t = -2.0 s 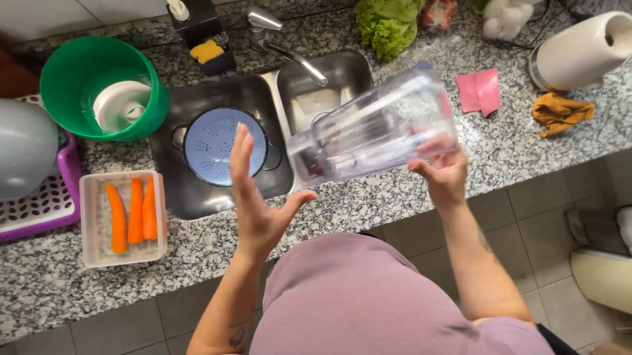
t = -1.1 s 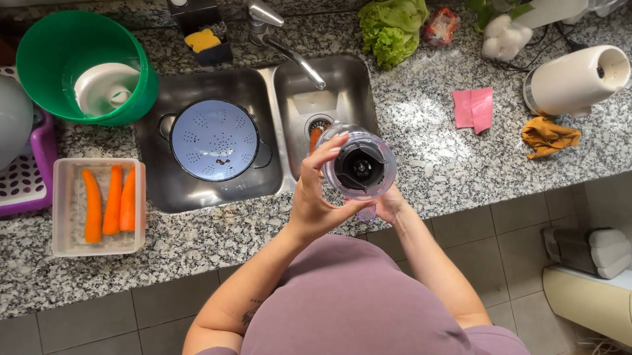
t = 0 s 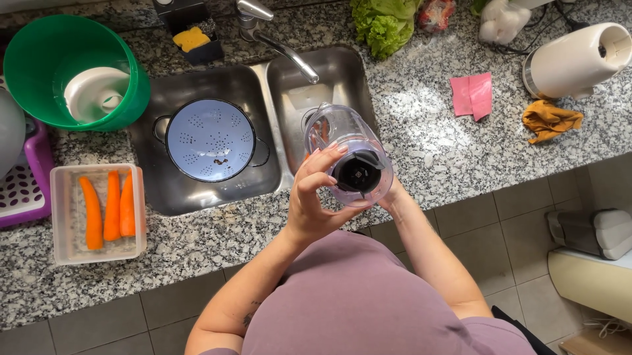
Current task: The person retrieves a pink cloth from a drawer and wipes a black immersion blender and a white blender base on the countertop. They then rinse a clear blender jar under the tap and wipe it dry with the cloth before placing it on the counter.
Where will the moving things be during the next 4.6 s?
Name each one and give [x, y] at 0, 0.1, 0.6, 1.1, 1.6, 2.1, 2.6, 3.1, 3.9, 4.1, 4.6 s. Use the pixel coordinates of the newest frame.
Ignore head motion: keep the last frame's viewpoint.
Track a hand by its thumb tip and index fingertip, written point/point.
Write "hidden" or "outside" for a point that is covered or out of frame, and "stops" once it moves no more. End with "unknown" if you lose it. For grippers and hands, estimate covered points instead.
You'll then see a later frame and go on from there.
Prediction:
clear blender jar: [348, 155] [347, 156] [322, 142] [319, 129] [320, 123] [321, 125] [330, 121] [323, 111] [341, 116] stops
left hand: [374, 200]/[333, 182] [374, 200]/[332, 184] [342, 152]/[294, 141] [292, 93]/[266, 77] [260, 19]/[255, 1] [256, 15]/outside [257, 17]/outside [256, 16]/outside [317, 99]/[314, 98] [320, 100]/[314, 102] [320, 115]/[314, 107]
right hand: [371, 151]/[360, 150] [371, 152]/[361, 149] [340, 194]/[352, 167] [339, 155]/[347, 147] [341, 145]/[351, 141] [343, 147]/[352, 142] [347, 141]/[357, 138] [332, 133]/[344, 129] [333, 146]/[342, 137] [334, 147]/[343, 139] [338, 143]/[347, 140]

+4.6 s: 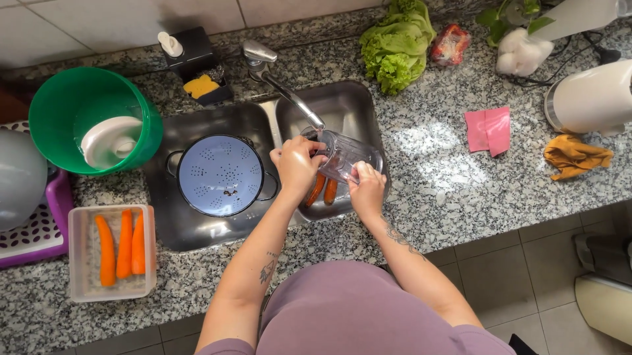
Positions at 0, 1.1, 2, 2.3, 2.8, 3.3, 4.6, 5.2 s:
clear blender jar: [348, 159] [333, 165] [338, 164] [332, 163] [299, 194] [246, 195] [370, 159] [456, 176]
pink cloth: [488, 130] [488, 130] [488, 130] [488, 130] [488, 130] [488, 130] [489, 112] [537, 149]
left hand: [325, 159]/[320, 151] [315, 137]/[315, 133] [261, 88]/[272, 50] [275, 137]/[270, 98] [311, 271]/[309, 251] [283, 248]/[274, 251] [319, 219]/[336, 225] [434, 226]/[412, 243]
right hand: [344, 181]/[353, 178] [348, 184]/[359, 183] [351, 164]/[361, 165] [368, 144]/[367, 158] [349, 184]/[339, 203] [292, 219]/[283, 229] [466, 125]/[491, 116] [611, 144]/[508, 97]

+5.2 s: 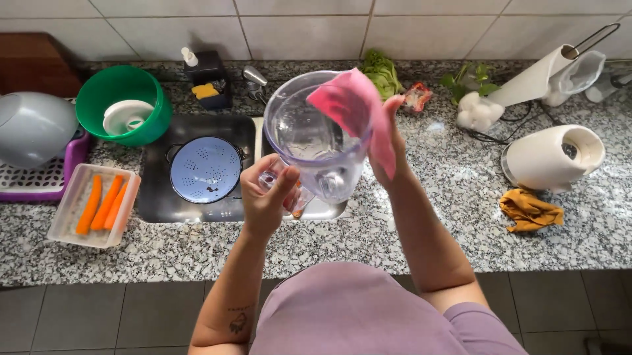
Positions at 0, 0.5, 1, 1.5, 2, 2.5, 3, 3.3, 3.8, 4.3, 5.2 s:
clear blender jar: [318, 136] [306, 163] [340, 165] [296, 102] [293, 98] [299, 103] [335, 148] [323, 194] [299, 205] [300, 192] [309, 206]
pink cloth: [355, 110] [322, 163] [364, 124] [322, 162] [328, 159] [336, 140] [344, 112] [325, 166] [313, 186] [309, 184] [339, 181]
left hand: [294, 168]/[286, 190] [223, 154]/[246, 167] [285, 169]/[279, 175] [275, 137]/[279, 160] [266, 141]/[277, 165] [286, 153]/[285, 173] [294, 184]/[286, 185] [258, 141]/[278, 163] [233, 117]/[274, 151] [206, 124]/[263, 142] [225, 131]/[271, 155]
right hand: [393, 106]/[338, 74] [370, 138]/[340, 100] [396, 117]/[383, 81] [322, 164]/[346, 130] [324, 171]/[353, 130] [348, 131]/[358, 90] [408, 74]/[320, 84] [352, 123]/[300, 137] [306, 160]/[281, 175] [340, 163]/[300, 168] [344, 140]/[311, 151]

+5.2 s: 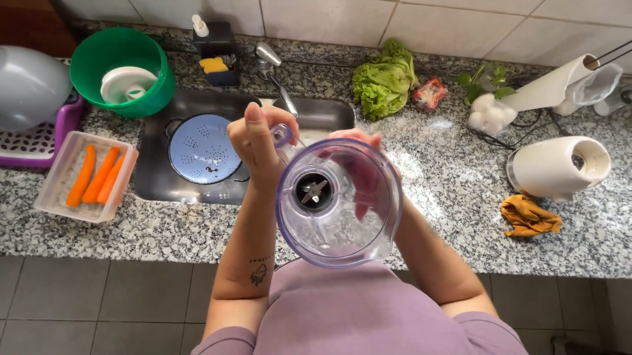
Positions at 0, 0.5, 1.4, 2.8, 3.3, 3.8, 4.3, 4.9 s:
clear blender jar: [334, 200] [336, 201] [362, 190] [360, 151] [362, 181] [373, 224] [359, 242] [316, 153]
pink cloth: [361, 176] [327, 176] [417, 149] [396, 171] [349, 135] [350, 188] [348, 209] [372, 152]
left hand: [254, 112]/[297, 143] [237, 117]/[290, 140] [324, 159]/[323, 142] [350, 183]/[334, 167] [344, 206]/[328, 184] [344, 233]/[331, 211] [335, 234]/[331, 210] [324, 186]/[324, 187]
right hand: [372, 134]/[333, 142] [347, 155]/[324, 155] [470, 130]/[426, 157] [411, 179]/[403, 171] [393, 151]/[344, 119] [352, 214]/[370, 180] [345, 228]/[360, 195] [378, 133]/[375, 141]

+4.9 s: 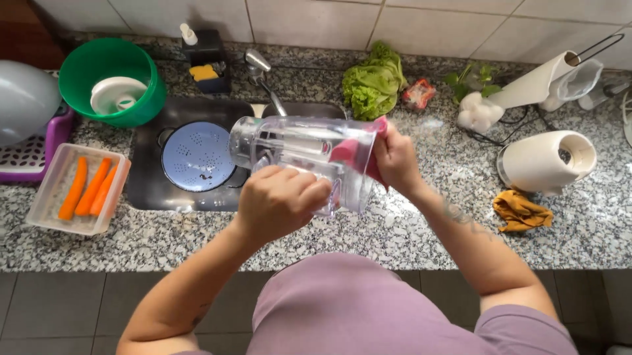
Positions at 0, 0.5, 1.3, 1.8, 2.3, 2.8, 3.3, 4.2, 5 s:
clear blender jar: [308, 156] [302, 140] [338, 123] [335, 119] [283, 120] [319, 146] [391, 127] [524, 346] outside
pink cloth: [363, 153] [342, 180] [386, 99] [350, 122] [376, 129] [354, 203] [414, 161] outside outside
left hand: [318, 188]/[318, 189] [317, 172]/[314, 177] [308, 130]/[306, 141] [309, 126]/[308, 142] [274, 126]/[310, 119] [299, 141]/[336, 132] [373, 187]/[387, 153] outside outside
right hand: [368, 135]/[366, 142] [350, 160]/[336, 178] [361, 152]/[380, 97] [334, 158]/[315, 138] [390, 145]/[378, 141] [365, 210]/[352, 204] [400, 167]/[425, 144] outside outside

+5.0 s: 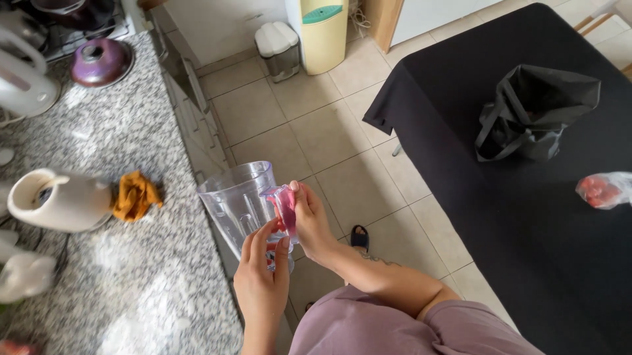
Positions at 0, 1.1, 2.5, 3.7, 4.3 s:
clear blender jar: [247, 209] outside outside outside outside
pink cloth: [286, 208] outside outside outside outside
left hand: [285, 239]/[279, 221] outside outside outside outside
right hand: [296, 180]/[294, 206] outside outside outside outside

